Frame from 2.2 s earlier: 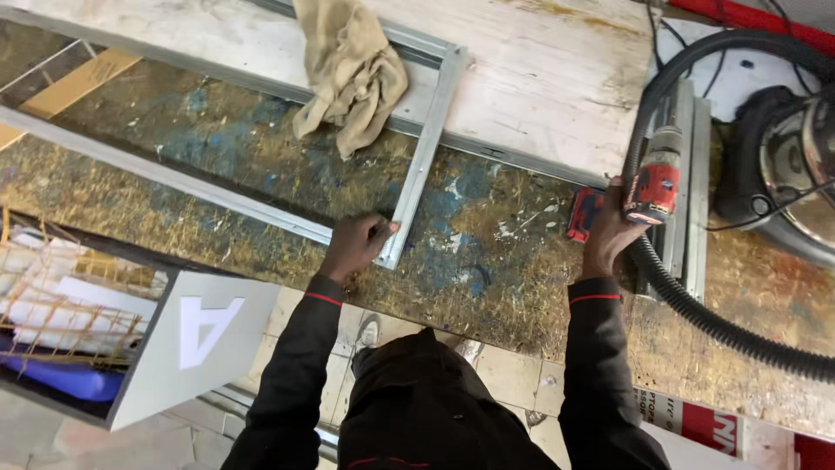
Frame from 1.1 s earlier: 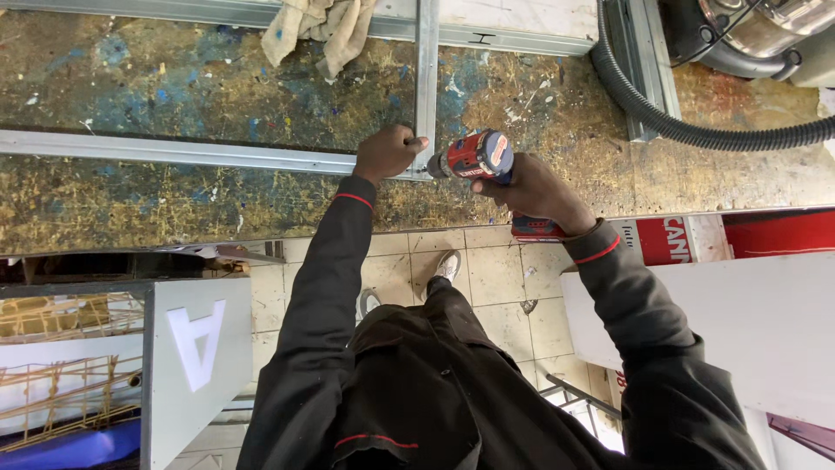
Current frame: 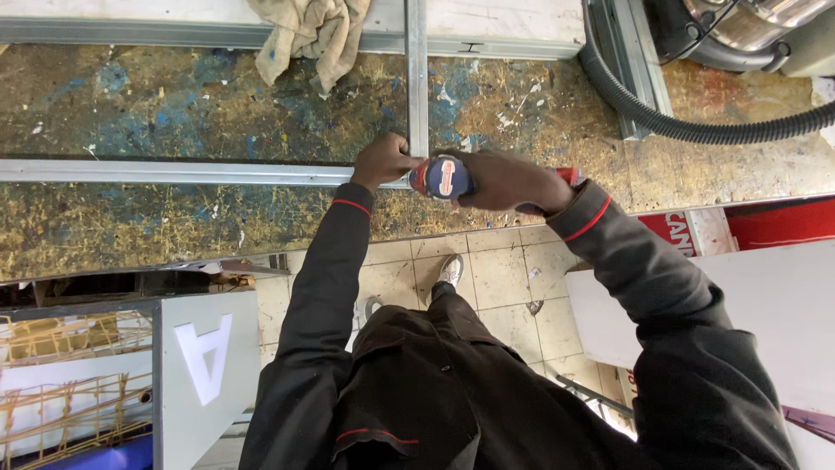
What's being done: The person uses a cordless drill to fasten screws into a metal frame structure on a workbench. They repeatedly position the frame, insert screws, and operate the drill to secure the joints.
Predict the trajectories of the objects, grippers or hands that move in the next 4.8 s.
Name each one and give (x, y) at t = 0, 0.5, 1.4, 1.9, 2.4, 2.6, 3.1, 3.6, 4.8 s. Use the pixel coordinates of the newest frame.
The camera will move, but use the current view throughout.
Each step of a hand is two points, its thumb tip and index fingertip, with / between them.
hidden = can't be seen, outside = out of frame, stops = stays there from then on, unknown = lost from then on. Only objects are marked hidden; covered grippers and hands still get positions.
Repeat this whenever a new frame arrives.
red and blue cordless drill: (446, 178) (450, 163) (462, 155) (470, 158) (495, 180) (539, 164) (628, 146) (634, 143) (533, 122)
rectangular silver metal frame: (209, 172) (206, 170) (205, 170) (192, 173) (227, 169) (255, 157) (331, 129) (331, 129) (134, 200)
left hand: (429, 158)/(401, 165) (424, 164)/(407, 165) (427, 158)/(409, 160) (409, 149)/(415, 136) (426, 174)/(420, 172) (449, 149)/(446, 147) (523, 95)/(518, 93) (501, 89)/(496, 68) (410, 172)/(387, 132)
right hand: (456, 203)/(433, 155) (460, 191)/(458, 174) (476, 185)/(474, 171) (475, 190)/(475, 173) (487, 207)/(484, 188) (523, 189)/(515, 154) (586, 150)/(586, 160) (592, 148)/(591, 154) (514, 126)/(517, 134)

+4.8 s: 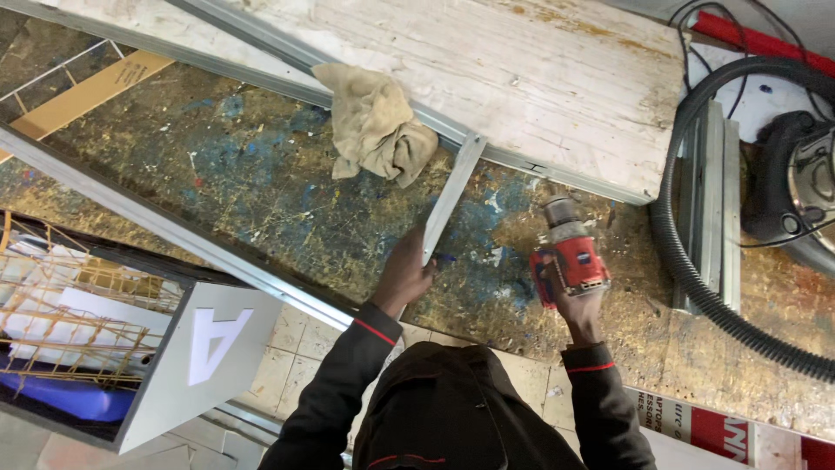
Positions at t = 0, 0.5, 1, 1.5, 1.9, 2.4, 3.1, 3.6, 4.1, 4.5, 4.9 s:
red and blue cordless drill: (571, 261) (556, 183) (535, 147) (532, 132) (502, 103) (500, 100) (513, 102) (517, 104) (519, 108) (527, 126) (531, 145)
rectangular silver metal frame: (170, 232) (249, 261) (235, 256) (222, 255) (209, 245) (224, 257) (226, 254) (218, 252) (206, 253) (192, 239) (176, 234)
left hand: (436, 262)/(428, 219) (476, 165)/(450, 165) (479, 157)/(462, 153) (481, 160)/(460, 147) (479, 151)/(459, 141) (479, 155)/(466, 143) (485, 157)/(461, 156) (480, 149)/(476, 139) (478, 148)/(476, 140) (476, 145)/(476, 141) (480, 147)/(478, 147)
right hand: (550, 258)/(552, 266) (528, 203)/(538, 193) (512, 168)/(524, 162) (514, 163)/(522, 155) (517, 138)/(528, 136) (515, 139)/(530, 135) (522, 139)/(538, 135) (528, 143)/(543, 136) (532, 145)/(543, 141) (524, 165)/(541, 159) (520, 177)/(525, 152)

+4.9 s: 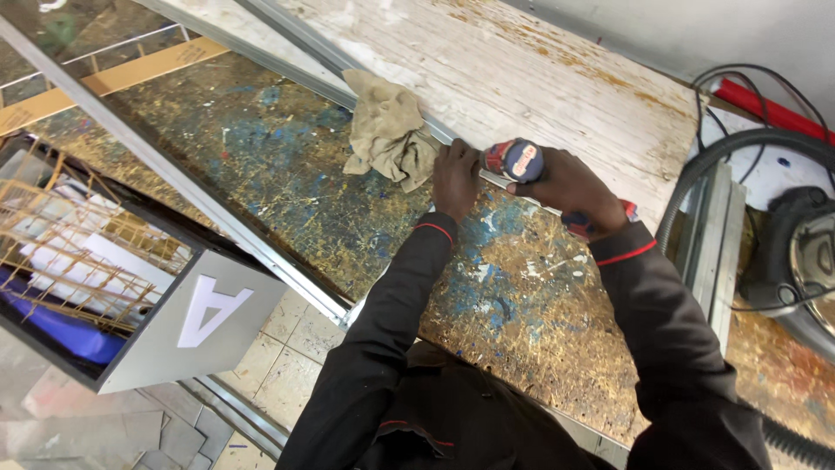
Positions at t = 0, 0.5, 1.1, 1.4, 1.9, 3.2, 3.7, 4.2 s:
red and blue cordless drill: (517, 161) (522, 157) (569, 221) (608, 281) (599, 307) (462, 251) stops
rectangular silver metal frame: (189, 191) (194, 194) (223, 228) (241, 244) (241, 244) (167, 183) (158, 178) (138, 166)
left hand: (479, 163)/(478, 162) (478, 156)/(479, 159) (489, 168)/(484, 172) (514, 201)/(519, 201) (559, 253)/(557, 239) (367, 269)/(365, 265) (318, 279)/(263, 278) (324, 277)/(286, 275)
right hand: (501, 187)/(513, 168) (509, 189)/(531, 192) (537, 240)/(547, 225) (572, 277)/(584, 277) (567, 299)/(570, 296) (439, 253)/(444, 274) (442, 253)/(442, 273) (441, 254)/(439, 269)

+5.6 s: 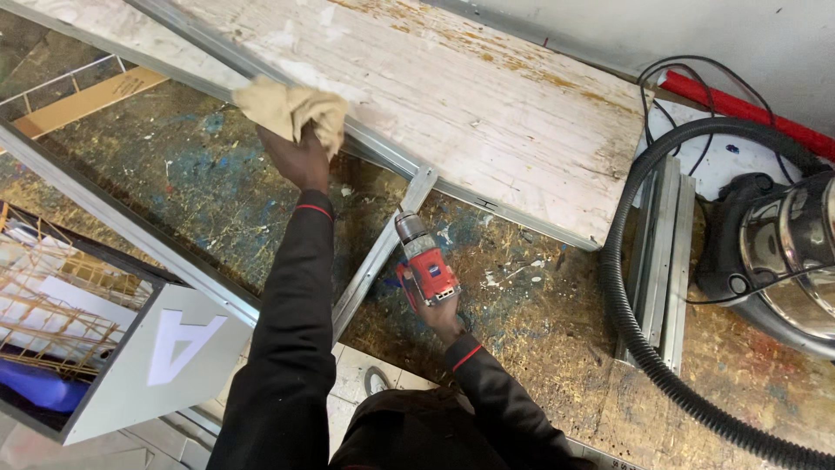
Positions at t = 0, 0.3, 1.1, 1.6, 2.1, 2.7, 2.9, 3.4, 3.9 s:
red and blue cordless drill: (428, 270) (423, 259) (423, 247) (424, 239) (397, 251) (424, 251) (412, 256) (426, 275) (480, 263)
rectangular silver metal frame: (137, 232) (137, 232) (131, 274) (37, 282) outside outside (116, 163) (387, 75) (456, 64)
beige cloth rag: (295, 111) (464, 58) (508, 97) stops
left hand: (313, 121)/(257, 117) (396, 104)/(376, 51) (277, 331)/(282, 322) (173, 354)/(177, 308) (179, 313)/(162, 286) (205, 258)/(144, 213) (237, 171)/(162, 131) (450, 74)/(340, 30) (503, 59)/(415, 20)
right hand: (434, 266)/(423, 259) (405, 260)/(419, 247) (395, 252)/(401, 259) (399, 251)/(402, 257) (368, 264)/(384, 280) (387, 274)/(409, 290) (380, 284)/(390, 262) (402, 287)/(407, 296) (453, 266)/(452, 267)

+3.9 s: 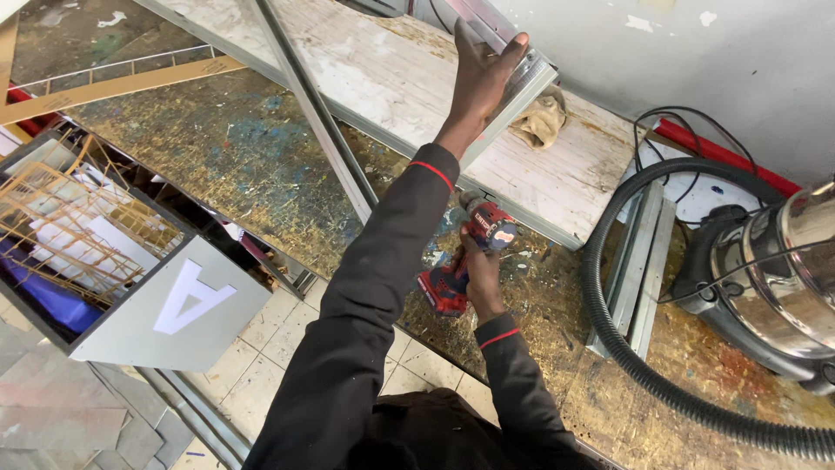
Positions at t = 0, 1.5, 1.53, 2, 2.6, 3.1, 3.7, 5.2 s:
red and blue cordless drill: (485, 231) (504, 250) (507, 244) (410, 243) (400, 243) (379, 233) (381, 237) (391, 244)
rectangular silver metal frame: (485, 23) (273, 149) (274, 149) (284, 164) (283, 165) (293, 173) (281, 165) (271, 152)
left hand: (520, 39)/(462, 21) (343, 223)/(340, 226) (346, 227)/(341, 228) (353, 228)/(343, 232) (353, 228)/(346, 228) (356, 226)/(348, 222) (360, 257)/(352, 227) (391, 269)/(387, 250)
right hand: (462, 230)/(461, 233) (478, 242)/(480, 248) (478, 240)/(481, 247) (402, 258)/(418, 271) (391, 262)/(403, 267) (386, 252)/(399, 249) (382, 259)/(403, 260) (406, 263)/(412, 259)

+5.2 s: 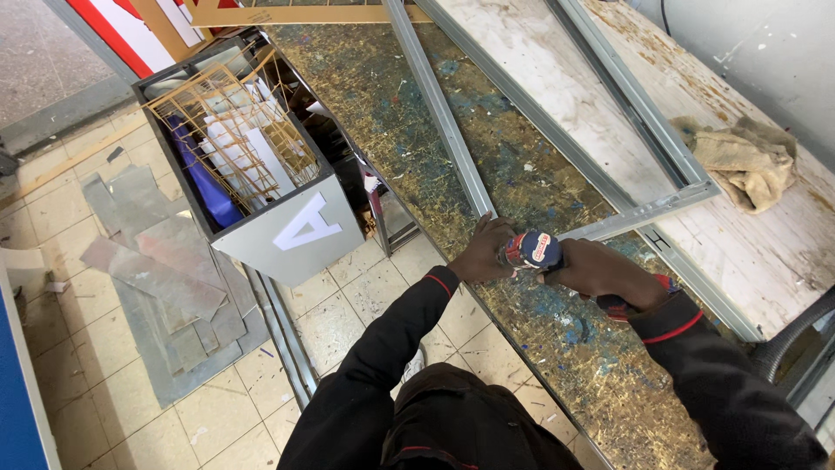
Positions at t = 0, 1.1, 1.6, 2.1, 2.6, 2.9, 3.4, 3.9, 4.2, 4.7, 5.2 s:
red and blue cordless drill: (532, 251) (544, 248) (561, 257) (622, 379) (643, 383) (645, 391) (657, 394) (688, 284) (698, 245) (699, 235) (710, 211)
rectangular silver metal frame: (441, 117) (455, 136) (453, 121) (470, 146) (470, 146) (470, 146) (449, 151) (437, 139) (433, 133) (431, 131) (426, 135)
left hand: (514, 272)/(515, 250) (517, 271)/(516, 243) (508, 260)/(514, 254) (570, 287)/(576, 287) (660, 318)/(665, 301) (630, 277)/(639, 260) (554, 244)/(556, 222) (626, 231)/(610, 206) (636, 219)/(614, 217) (641, 218)/(621, 218) (636, 223)/(620, 222)
right hand: (544, 277)/(548, 273) (547, 269)/(559, 276) (552, 278)/(556, 273) (595, 388)/(612, 350) (613, 375)/(618, 373) (614, 380)/(621, 387) (626, 377)/(629, 390) (647, 274)/(658, 285) (665, 248)/(662, 266) (664, 240)/(661, 261) (675, 230)/(686, 251)

